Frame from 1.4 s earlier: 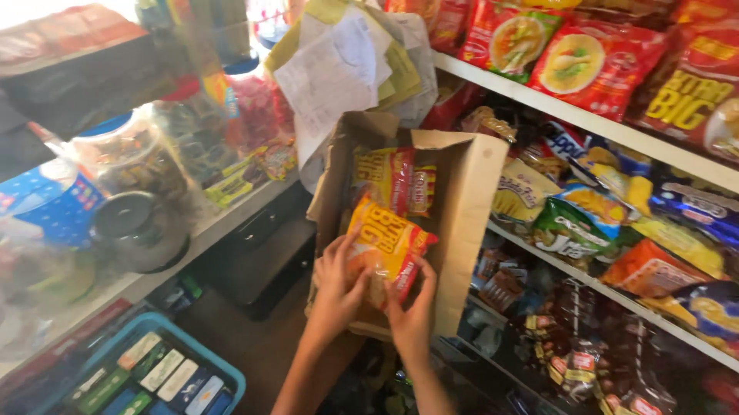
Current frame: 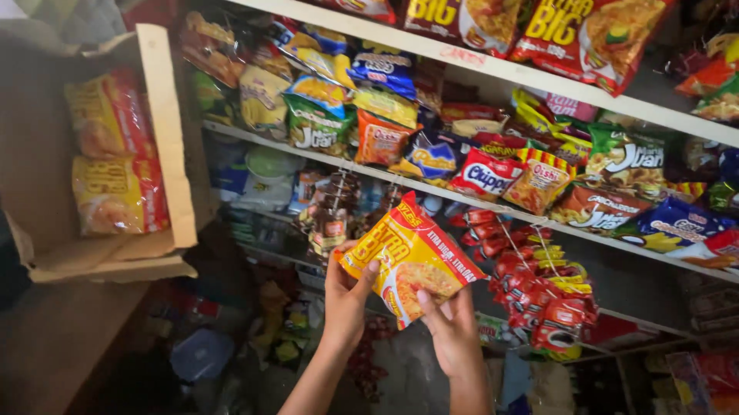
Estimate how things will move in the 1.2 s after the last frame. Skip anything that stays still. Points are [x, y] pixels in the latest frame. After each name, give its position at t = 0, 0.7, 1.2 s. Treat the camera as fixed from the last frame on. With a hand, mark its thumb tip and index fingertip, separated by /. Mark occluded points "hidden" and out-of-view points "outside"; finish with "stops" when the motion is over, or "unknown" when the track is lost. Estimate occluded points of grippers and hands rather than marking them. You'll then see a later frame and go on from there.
yellow and red Xtra Big noodle packet: [410, 259] [502, 255] outside
left hand: [374, 263]/[360, 244] [438, 250]/[436, 229] [649, 156]/[649, 119]
right hand: [423, 295]/[439, 267] [526, 277]/[551, 245] outside

